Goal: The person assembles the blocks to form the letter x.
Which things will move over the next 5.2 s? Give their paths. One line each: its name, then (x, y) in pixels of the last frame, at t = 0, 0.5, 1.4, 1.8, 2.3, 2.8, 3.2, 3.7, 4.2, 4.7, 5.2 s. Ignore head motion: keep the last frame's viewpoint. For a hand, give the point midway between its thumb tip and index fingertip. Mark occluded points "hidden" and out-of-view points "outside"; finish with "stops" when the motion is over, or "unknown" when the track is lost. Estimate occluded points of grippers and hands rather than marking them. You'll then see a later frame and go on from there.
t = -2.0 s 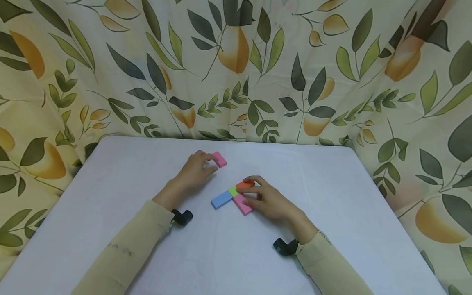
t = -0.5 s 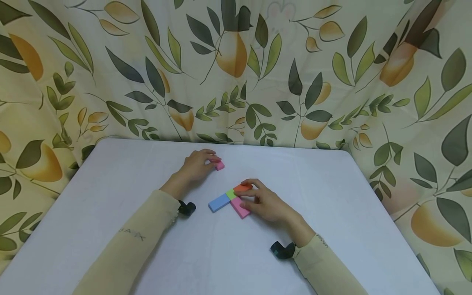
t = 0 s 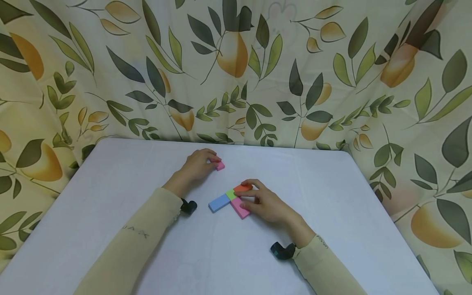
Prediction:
pink rectangular block: (218, 163) (218, 164) (218, 165) (218, 167) (218, 168) (218, 169) (218, 170) (218, 171) stops
left hand: (228, 163) (228, 161) (228, 164) (228, 165) (228, 166) (228, 167) (228, 168) (229, 170) stops

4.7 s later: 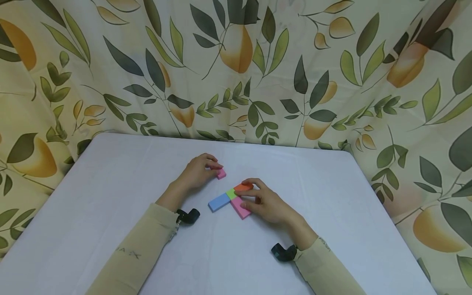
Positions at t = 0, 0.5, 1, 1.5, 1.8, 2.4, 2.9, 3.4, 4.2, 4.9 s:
pink rectangular block: (220, 172) (220, 173) (219, 174) (220, 175) (220, 176) (221, 177) (222, 179) stops
left hand: (229, 170) (230, 171) (230, 172) (230, 172) (231, 174) (231, 175) (233, 178) stops

